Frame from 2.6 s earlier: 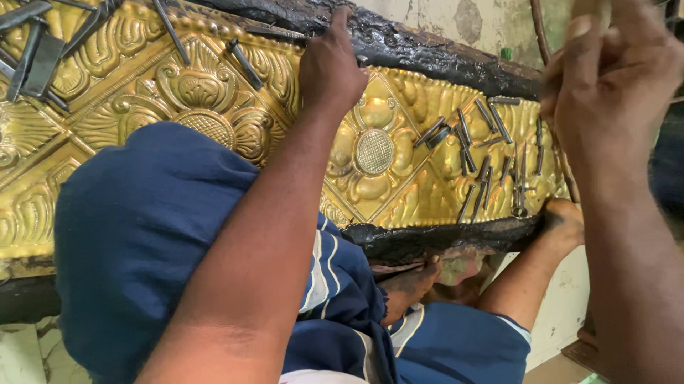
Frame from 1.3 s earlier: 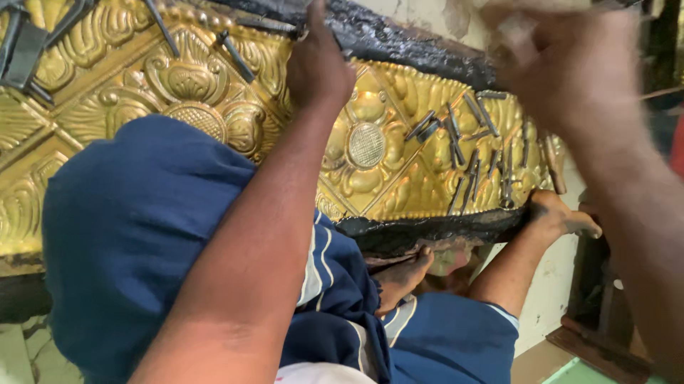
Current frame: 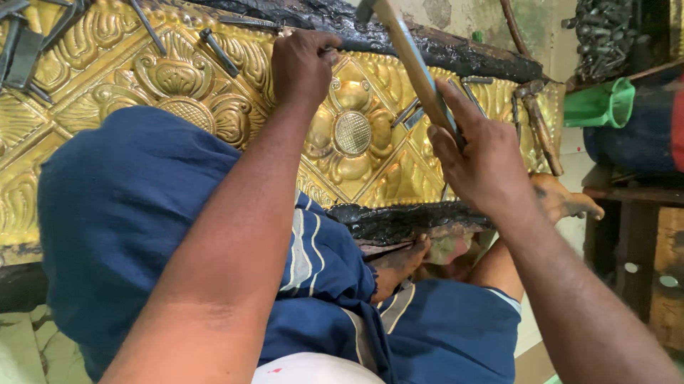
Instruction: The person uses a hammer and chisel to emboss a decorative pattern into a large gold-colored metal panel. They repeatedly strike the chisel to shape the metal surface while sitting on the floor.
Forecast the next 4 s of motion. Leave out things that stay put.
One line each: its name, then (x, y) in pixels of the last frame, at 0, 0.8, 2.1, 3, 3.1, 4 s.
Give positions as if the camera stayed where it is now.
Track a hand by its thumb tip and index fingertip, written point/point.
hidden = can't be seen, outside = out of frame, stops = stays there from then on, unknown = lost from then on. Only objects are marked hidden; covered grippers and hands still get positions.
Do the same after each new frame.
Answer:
small hammer with wooden handle: (415, 66) (414, 22) (395, 28) (325, 67) (329, 88) (363, 71)
short steel chisel: (329, 49) (334, 53) (313, 68) (301, 79) (301, 81) (311, 53)
left hand: (336, 52)/(337, 38) (345, 59)/(307, 13) (322, 69)/(267, 34) (314, 75)/(267, 61) (317, 76)/(266, 59) (312, 58)/(311, 32)
right hand: (434, 131)/(443, 81) (437, 61)/(422, 14) (425, 72)/(419, 35) (419, 130)/(394, 96) (419, 139)/(389, 109) (404, 147)/(393, 92)

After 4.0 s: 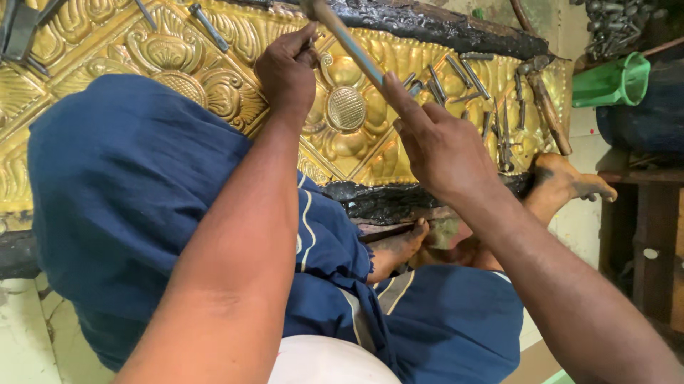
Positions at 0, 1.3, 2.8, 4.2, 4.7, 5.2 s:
small hammer with wooden handle: (358, 53) (348, 50) (348, 79) (356, 116) (354, 140) (366, 68)
short steel chisel: (311, 43) (304, 56) (296, 66) (309, 72) (305, 76) (286, 49)
left hand: (312, 48)/(310, 21) (305, 55)/(295, 25) (308, 64)/(282, 33) (314, 74)/(292, 50) (309, 75)/(289, 51) (289, 54)/(276, 28)
right hand: (401, 129)/(387, 73) (410, 121)/(387, 77) (410, 132)/(392, 100) (405, 155)/(401, 127) (412, 159)/(407, 146) (411, 132)/(411, 96)

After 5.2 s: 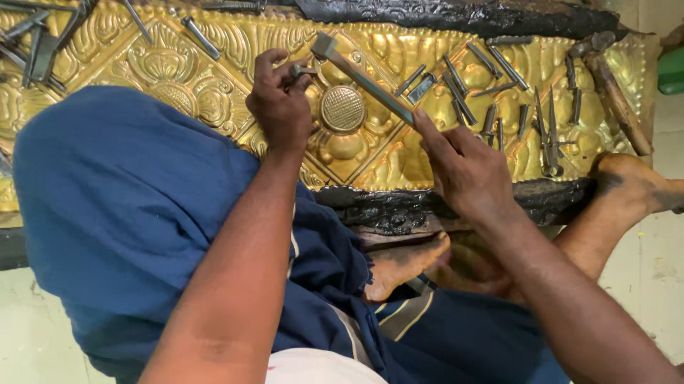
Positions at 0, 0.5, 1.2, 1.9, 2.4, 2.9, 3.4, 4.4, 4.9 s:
small hammer with wooden handle: (369, 85) (340, 86) (343, 154) (519, 154) (466, 136) (454, 123) (499, 74) (485, 121) (434, 110)
short steel chisel: (299, 70) (303, 76) (312, 90) (281, 10) (365, 1) (384, 28) (381, 34) (379, 58) (384, 51)
left hand: (303, 74)/(286, 52) (310, 77)/(275, 50) (315, 89)/(283, 66) (283, 5)/outside (364, 20)/(369, 10) (383, 42)/(377, 35) (380, 48)/(376, 40) (374, 62)/(370, 57) (378, 59)/(374, 53)
right hand: (428, 149)/(417, 112) (421, 151)/(384, 107) (411, 180)/(394, 165) (479, 202)/(493, 183) (428, 192)/(431, 179) (445, 171)/(461, 145) (501, 118)/(512, 91) (479, 144)/(495, 126) (427, 157)/(437, 130)

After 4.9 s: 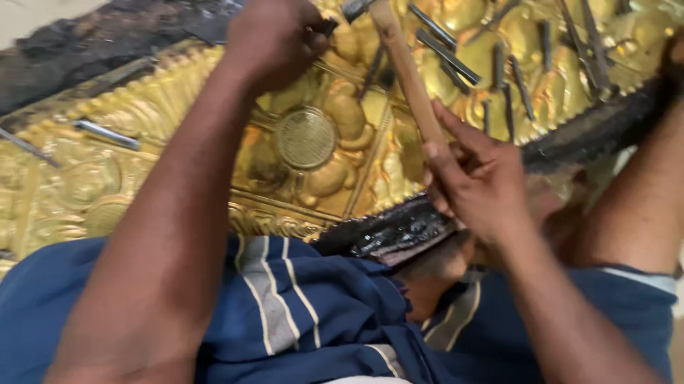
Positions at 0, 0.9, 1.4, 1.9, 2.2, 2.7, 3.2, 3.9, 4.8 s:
small hammer with wooden handle: (411, 85) (509, 107) (474, 110) (465, 107) (574, 93) (402, 120) (393, 148) (522, 129) (538, 135)
short steel chisel: (326, 26) (342, 42) (342, 50) (340, 44) (338, 40) (340, 47) (342, 41) (344, 32) (361, 60)
left hand: (324, 40)/(318, 34) (330, 52)/(328, 49) (335, 60)/(337, 50) (319, 35)/(310, 46) (326, 50)/(325, 45) (324, 56)/(325, 55) unknown
right hand: (426, 150)/(427, 105) (462, 163)/(471, 152) (451, 178)/(471, 149) (439, 175)/(468, 132) (507, 144)/(546, 101) (426, 164)/(440, 124) (406, 206)/(420, 163) (470, 210)/(497, 174) (488, 187)/(498, 162)

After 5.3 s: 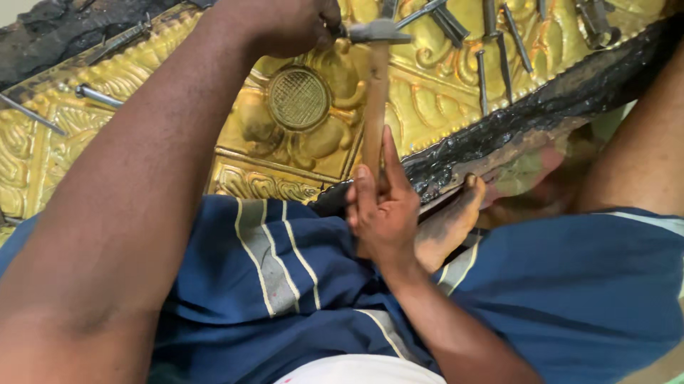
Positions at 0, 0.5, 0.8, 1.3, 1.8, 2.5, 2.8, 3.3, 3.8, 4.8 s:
small hammer with wooden handle: (375, 117) (480, 125) (434, 135) (349, 156) (328, 160) (376, 146) (566, 98) (386, 123) (505, 116) (456, 155)
short steel chisel: (339, 31) (333, 42) (334, 47) (348, 57) (335, 64) (342, 1) (345, 3) (345, 23) (352, 30) (365, 44)
left hand: (328, 50)/(336, 32) (326, 55)/(331, 39) (324, 58)/(330, 39) (335, 62)/(343, 45) (327, 61)/(325, 47) (337, 9)/(325, 6) (336, 16)/(332, 7) (337, 37)/(332, 32) unknown
right hand: (388, 159)/(417, 119) (394, 178)/(441, 145) (384, 185)/(424, 148) (333, 188)/(369, 147) (325, 201)/(343, 176) (357, 196)/(379, 160) (489, 155)/(547, 116) (383, 165)/(402, 122) (426, 168)/(468, 130) (382, 197)/(421, 163)

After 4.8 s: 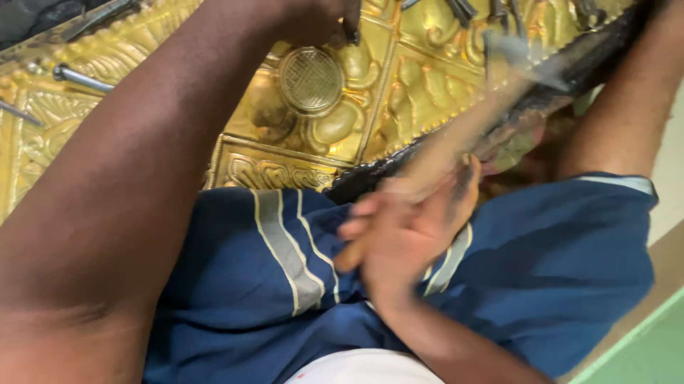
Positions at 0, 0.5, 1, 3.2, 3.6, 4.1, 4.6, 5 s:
small hammer with wooden handle: (454, 144) (399, 151) (373, 140) (373, 109) (397, 89) (413, 58) (430, 28) (410, 14)
short steel chisel: (353, 35) (337, 51) hidden hidden hidden hidden hidden outside
right hand: (386, 188)/(419, 153) (345, 187)/(376, 153) (356, 187)/(387, 143) (378, 142)/(406, 97) (388, 123)/(411, 71) (400, 84)/(419, 28) (413, 62)/(421, 7) (405, 86)/(412, 17)

